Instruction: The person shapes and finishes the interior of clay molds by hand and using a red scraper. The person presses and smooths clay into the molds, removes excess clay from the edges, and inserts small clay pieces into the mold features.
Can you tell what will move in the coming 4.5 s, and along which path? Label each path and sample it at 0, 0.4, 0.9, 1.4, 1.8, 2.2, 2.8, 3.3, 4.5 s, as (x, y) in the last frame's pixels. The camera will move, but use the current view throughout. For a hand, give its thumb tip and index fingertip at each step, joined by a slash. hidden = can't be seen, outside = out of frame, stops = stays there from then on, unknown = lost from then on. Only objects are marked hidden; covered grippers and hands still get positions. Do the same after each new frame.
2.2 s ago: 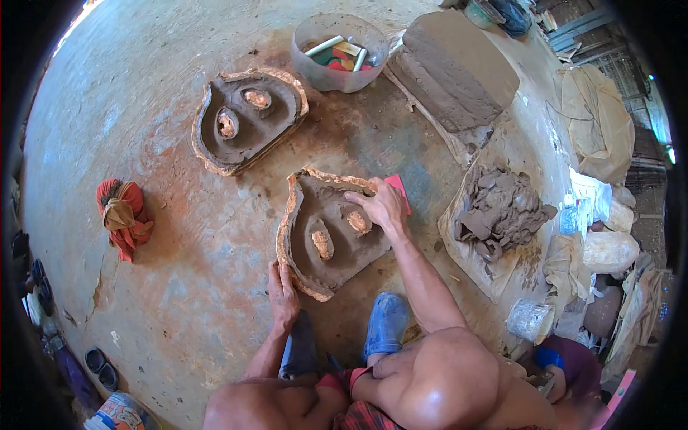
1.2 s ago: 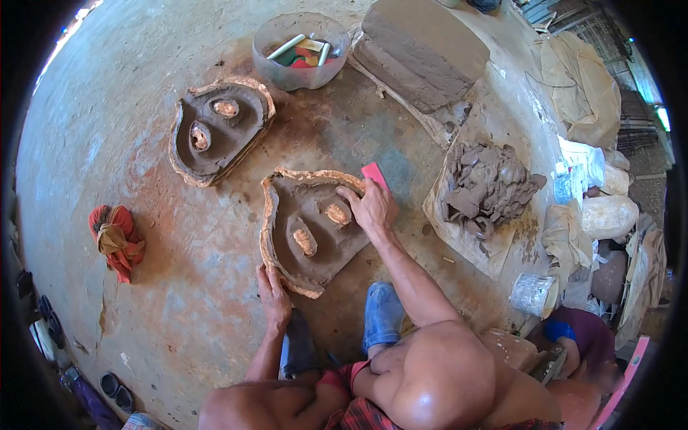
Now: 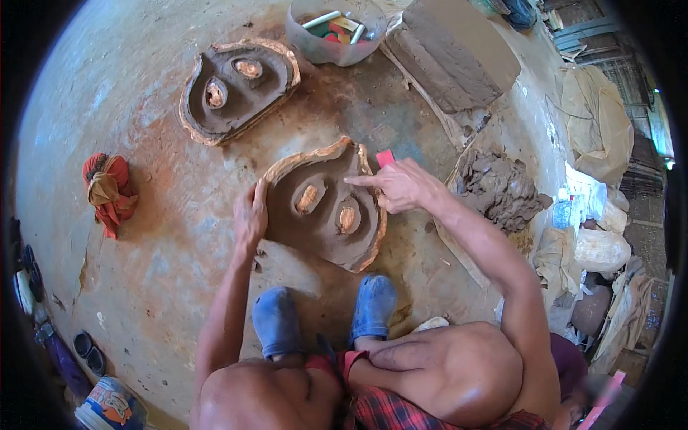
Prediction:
clay-lined plaster mold half: (325, 204) (324, 207) (318, 216) (304, 211) (305, 209) (337, 194) (344, 194) stops
rolled gray clay coil: hidden hidden hidden hidden hidden (523, 218) (377, 194) hidden hidden
left hand: (255, 182)/(261, 188) (262, 180)/(266, 185) (252, 234)/(254, 231) (251, 244)/(254, 239) (248, 238)/(255, 234) (270, 202)/(281, 207) (249, 181)/(238, 160) (224, 196)/(215, 183) (192, 194)/(260, 81)
right hand: (385, 191)/(351, 172) (401, 230)/(367, 204) (355, 300)/(342, 274) (513, 208)/(529, 208) (513, 209)/(533, 208) (518, 211)/(523, 219) (385, 206)/(390, 194) (516, 205)/(530, 205) (256, 182)/(298, 66)

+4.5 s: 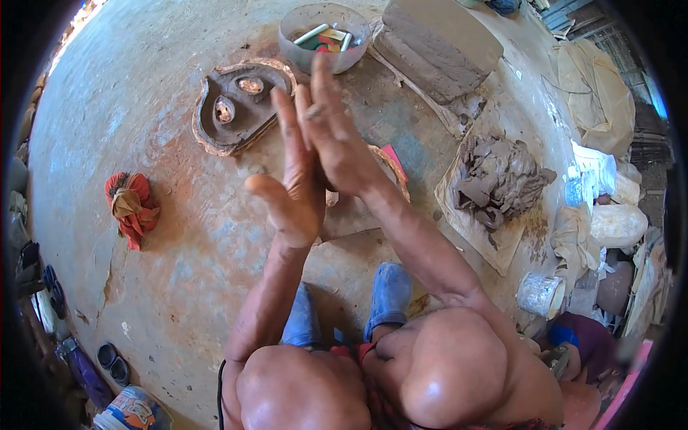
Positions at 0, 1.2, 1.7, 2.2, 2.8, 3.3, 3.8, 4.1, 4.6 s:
rolled gray clay coil: hidden hidden (298, 192) (295, 197) (301, 171) (317, 221) (309, 209) (310, 202) (305, 194)
left hand: (216, 174)/(264, 93) (220, 199)/(290, 129) (257, 184)/(306, 133) (244, 187)/(292, 131) (241, 174)/(259, 141) (309, 230)/(297, 218) (297, 213)/(286, 191) (302, 204)/(288, 168) (302, 195)/(270, 152)
right hand: (265, 165)/(293, 78) (262, 232)/(276, 137) (294, 198)/(326, 124) (306, 188)/(343, 123) (344, 193)/(339, 176) (341, 220)/(344, 210) (337, 219)/(333, 182) (331, 219)/(334, 162) (323, 210)/(332, 156)

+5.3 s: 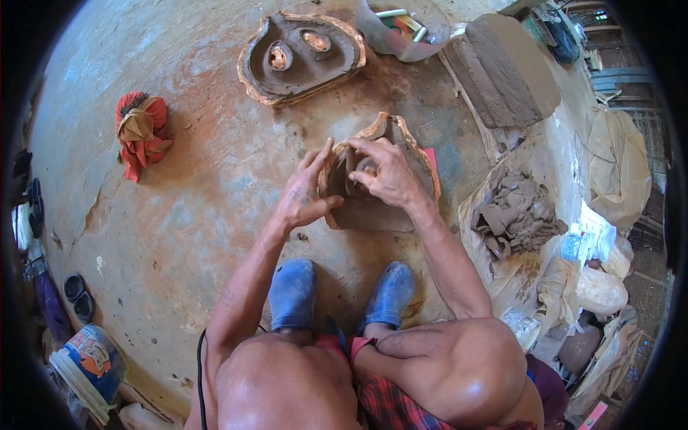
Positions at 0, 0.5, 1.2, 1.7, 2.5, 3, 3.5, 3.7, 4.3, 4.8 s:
rolled gray clay coil: (349, 168) (346, 183) (353, 175) (350, 171) (356, 174) (356, 171) (356, 167) (359, 164) (363, 162) (367, 162)
left hand: (340, 199)/(329, 136) (347, 193)/(339, 186) (356, 179)/(358, 157) (353, 173)/(355, 154) (349, 196)/(341, 154) (379, 219)/(344, 186) (374, 215)/(345, 178) (375, 215)/(347, 176) (370, 210)/(351, 167) (370, 207)/(354, 161)
right hand: (354, 178)/(347, 137) (363, 216)/(382, 167) (354, 203)/(384, 166) (354, 194)/(383, 155) (355, 160)/(351, 134) (359, 158)/(361, 135) (357, 153)/(360, 131) (359, 153)/(364, 132) (370, 155)/(384, 149) (375, 160)/(393, 156)

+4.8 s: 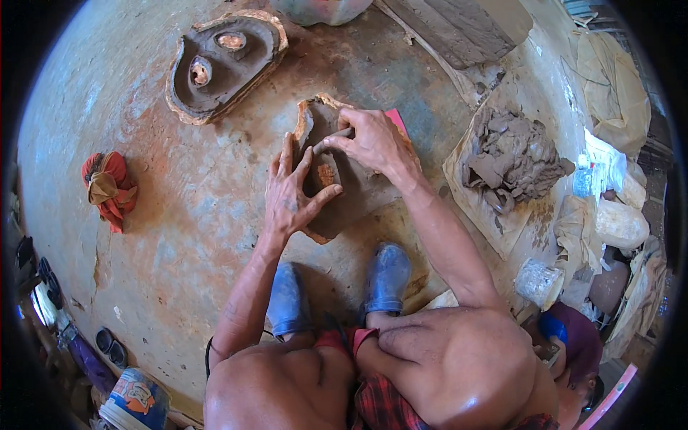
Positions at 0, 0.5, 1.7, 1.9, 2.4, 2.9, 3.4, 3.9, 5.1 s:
left hand: (338, 192)/(308, 148) (339, 191)/(318, 144) (285, 158)/(280, 137) (287, 157)/(283, 138) (288, 155)/(284, 136) (287, 155)/(284, 138) (287, 153)/(283, 134) (286, 155)/(286, 140) (286, 163)/(292, 151)
right hand: (327, 142)/(347, 131) (336, 143)/(356, 133) (350, 169)/(346, 149) (353, 173)/(349, 152) (358, 184)/(354, 159) (353, 198)/(352, 179) (344, 201)/(349, 190) (361, 203)/(376, 210) (367, 222)/(360, 176)

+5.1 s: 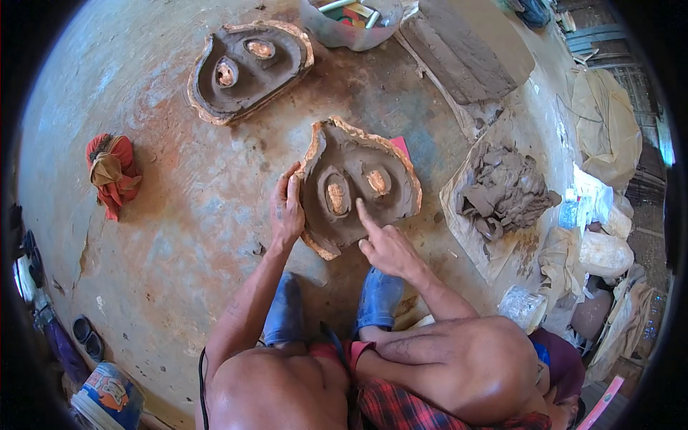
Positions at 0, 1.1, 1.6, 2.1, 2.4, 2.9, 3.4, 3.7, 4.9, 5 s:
right hand: (366, 239)/(363, 195) (376, 187)/(345, 163) (379, 201)/(348, 169) (355, 205)/(362, 192) (325, 189)/(342, 167) (329, 203)/(331, 174) (353, 232)/(334, 209) (379, 231)/(390, 224) (326, 219)/(352, 223) (337, 223)/(359, 226)

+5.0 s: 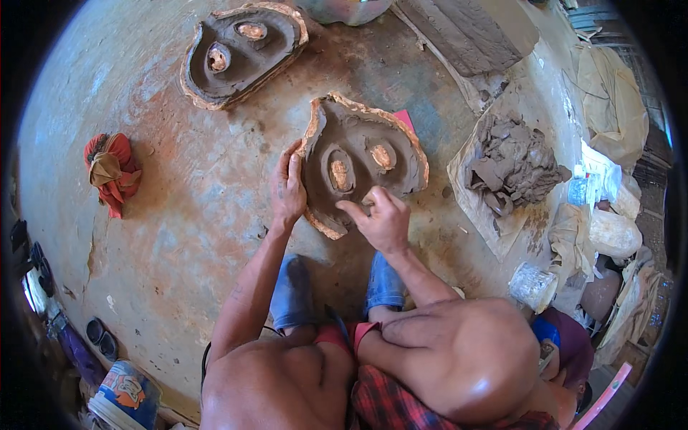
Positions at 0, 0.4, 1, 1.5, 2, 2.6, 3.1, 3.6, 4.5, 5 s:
clay-lined plaster mold half: (359, 163) (357, 166) (360, 174) (358, 177) (352, 178) (367, 173) stops
small lump of gray clay: hidden (565, 175) (565, 175) (565, 175) (561, 173) (480, 167) (463, 104) (421, 110) (318, 134) (426, 179)
left hand: (295, 154)/(300, 142) (290, 161)/(295, 149) (291, 175)/(295, 160) (288, 136)/(294, 126) (275, 138)/(281, 130) (273, 149)/(256, 132) (377, 129)/(399, 107) (255, 179)/(318, 54) (314, 132)/(343, 81) (329, 180)/(371, 73)
right hand: (343, 201)/(366, 204) (378, 208)/(379, 203) (375, 239)/(374, 196) (532, 177)/(538, 174) (527, 167)/(544, 159) (453, 166)/(467, 151) (396, 162)/(407, 99) (313, 214)/(368, 63) (386, 171)/(385, 48) (338, 191)/(390, 80)

